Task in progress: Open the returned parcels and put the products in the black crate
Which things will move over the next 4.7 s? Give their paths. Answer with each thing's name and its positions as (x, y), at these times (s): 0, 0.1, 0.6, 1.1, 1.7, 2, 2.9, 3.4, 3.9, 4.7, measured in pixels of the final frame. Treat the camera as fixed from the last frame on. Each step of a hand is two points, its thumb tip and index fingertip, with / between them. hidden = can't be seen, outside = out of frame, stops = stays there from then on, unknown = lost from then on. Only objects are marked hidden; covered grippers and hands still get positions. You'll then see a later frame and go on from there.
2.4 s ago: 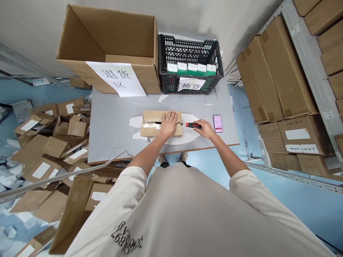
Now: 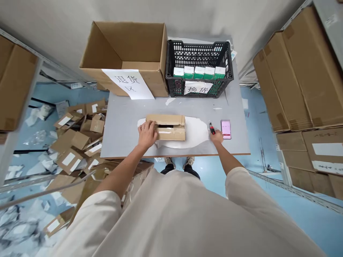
left hand: (155, 132)/(156, 122) (152, 133)/(153, 124) (154, 132)/(152, 123) (155, 134)/(156, 128) (154, 136)/(156, 129) (154, 137)/(156, 129) (155, 146)/(166, 136) (154, 146)/(153, 125) (155, 148)/(153, 123) (155, 145)/(157, 119)
right hand: (211, 130)/(213, 131) (211, 131)/(213, 131) (186, 130)/(184, 126) (183, 127)/(181, 121) (184, 110)/(181, 108) (179, 117)/(181, 116) (175, 126)/(179, 115) (175, 128)/(180, 115) (183, 125)/(181, 112) (185, 123)/(182, 120)

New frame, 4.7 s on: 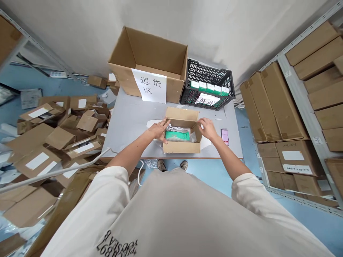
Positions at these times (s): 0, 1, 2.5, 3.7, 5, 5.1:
small taped cardboard parcel: (182, 132) (181, 132) (180, 134) (181, 130) (147, 118) (146, 118)
green and white product box: (177, 135) (171, 137) (218, 111) (210, 126) stops
left hand: (168, 144)/(170, 121) (169, 145)/(169, 120) (167, 144)/(167, 121) (175, 135)/(174, 119) (151, 132)/(152, 121) (151, 131)/(152, 120)
right hand: (199, 126)/(195, 123) (173, 141)/(171, 136) (220, 110)/(228, 102) (195, 136)/(195, 127) (160, 120)/(164, 117) (162, 119)/(166, 117)

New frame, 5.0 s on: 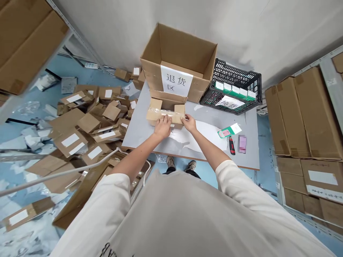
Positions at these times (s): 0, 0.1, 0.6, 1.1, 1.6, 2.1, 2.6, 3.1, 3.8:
green and white product box: (229, 131) (229, 131) (229, 130) (228, 129) (214, 133) (212, 136) stops
left hand: (169, 128)/(171, 118) (170, 128)/(172, 117) (198, 125)/(201, 120) (215, 133)/(216, 127) (209, 137)/(211, 131) (209, 139)/(208, 131) (208, 139)/(212, 130) stops
right hand: (179, 117)/(182, 115) (182, 117)/(184, 115) (224, 124)/(224, 119) (228, 131)/(235, 122) (214, 134)/(218, 124) (216, 135)/(218, 135) (214, 141)/(213, 133) (214, 140)/(211, 133) (220, 127)/(219, 125)

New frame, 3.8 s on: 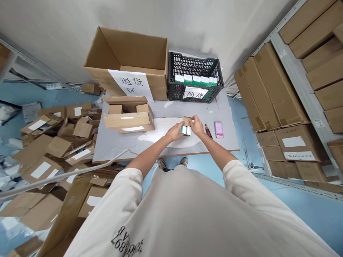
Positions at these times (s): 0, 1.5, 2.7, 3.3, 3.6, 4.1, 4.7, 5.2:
light green bottle: hidden (183, 129) (188, 124) (197, 117) (190, 117) (187, 115) stops
left hand: (182, 134)/(184, 124) (178, 136)/(182, 127) (181, 135)/(182, 118) (185, 130)/(184, 119) (190, 129)/(187, 118) (188, 123)/(183, 113) (187, 121)/(182, 110) (187, 119)/(183, 110)
right hand: (190, 119)/(190, 118) (185, 131)/(184, 131) (191, 122)/(194, 116) (202, 110)/(209, 105) (196, 108)/(201, 101) (190, 115)/(188, 109) (187, 115)/(189, 112) (188, 117)/(189, 112)

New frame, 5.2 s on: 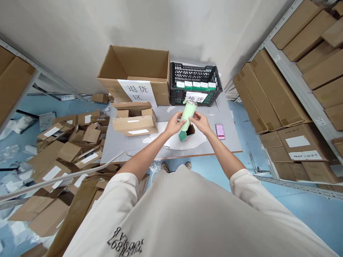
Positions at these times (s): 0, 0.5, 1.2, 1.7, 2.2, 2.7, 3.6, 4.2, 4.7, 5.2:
light green bottle: (188, 116) (186, 115) (187, 112) (187, 113) (191, 113) (194, 117) (191, 125) (186, 132) (185, 132) hidden
left hand: (188, 120)/(184, 112) (189, 120)/(184, 111) (186, 111)/(186, 113) (191, 117)/(184, 110) (191, 125)/(189, 113) (188, 129)/(186, 115) (179, 132)/(178, 125) (180, 133)/(178, 126) (179, 131)/(178, 126) (182, 132)/(182, 127)
right hand: (188, 118)/(190, 114) (188, 117)/(191, 113) (191, 113)/(192, 111) (191, 114)/(192, 112) (189, 114)/(196, 100) (194, 115)/(200, 106) (192, 124)/(195, 115) (184, 136)/(185, 129) (191, 128)/(190, 125) (190, 132)/(189, 127)

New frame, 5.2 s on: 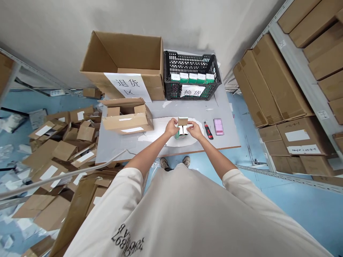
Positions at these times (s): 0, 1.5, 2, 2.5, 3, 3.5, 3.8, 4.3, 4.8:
green and white product box: (182, 130) (180, 132) (183, 128) (186, 69) (172, 60) (174, 74) (174, 71) stops
left hand: (178, 129)/(178, 124) (175, 133)/(180, 131) (171, 123)/(177, 120) (174, 97)/(179, 91) (171, 88)/(175, 84) (173, 91)/(177, 89) (172, 93)/(177, 90) (166, 99)/(170, 96) (129, 119)/(132, 114)
right hand: (187, 128)/(186, 123) (182, 137)/(183, 132) (185, 131)/(188, 126) (187, 74)/(193, 67) (171, 63)/(173, 58) (173, 76)/(174, 75) (174, 77)/(174, 77) (170, 82)/(169, 84) (148, 112)/(151, 111)

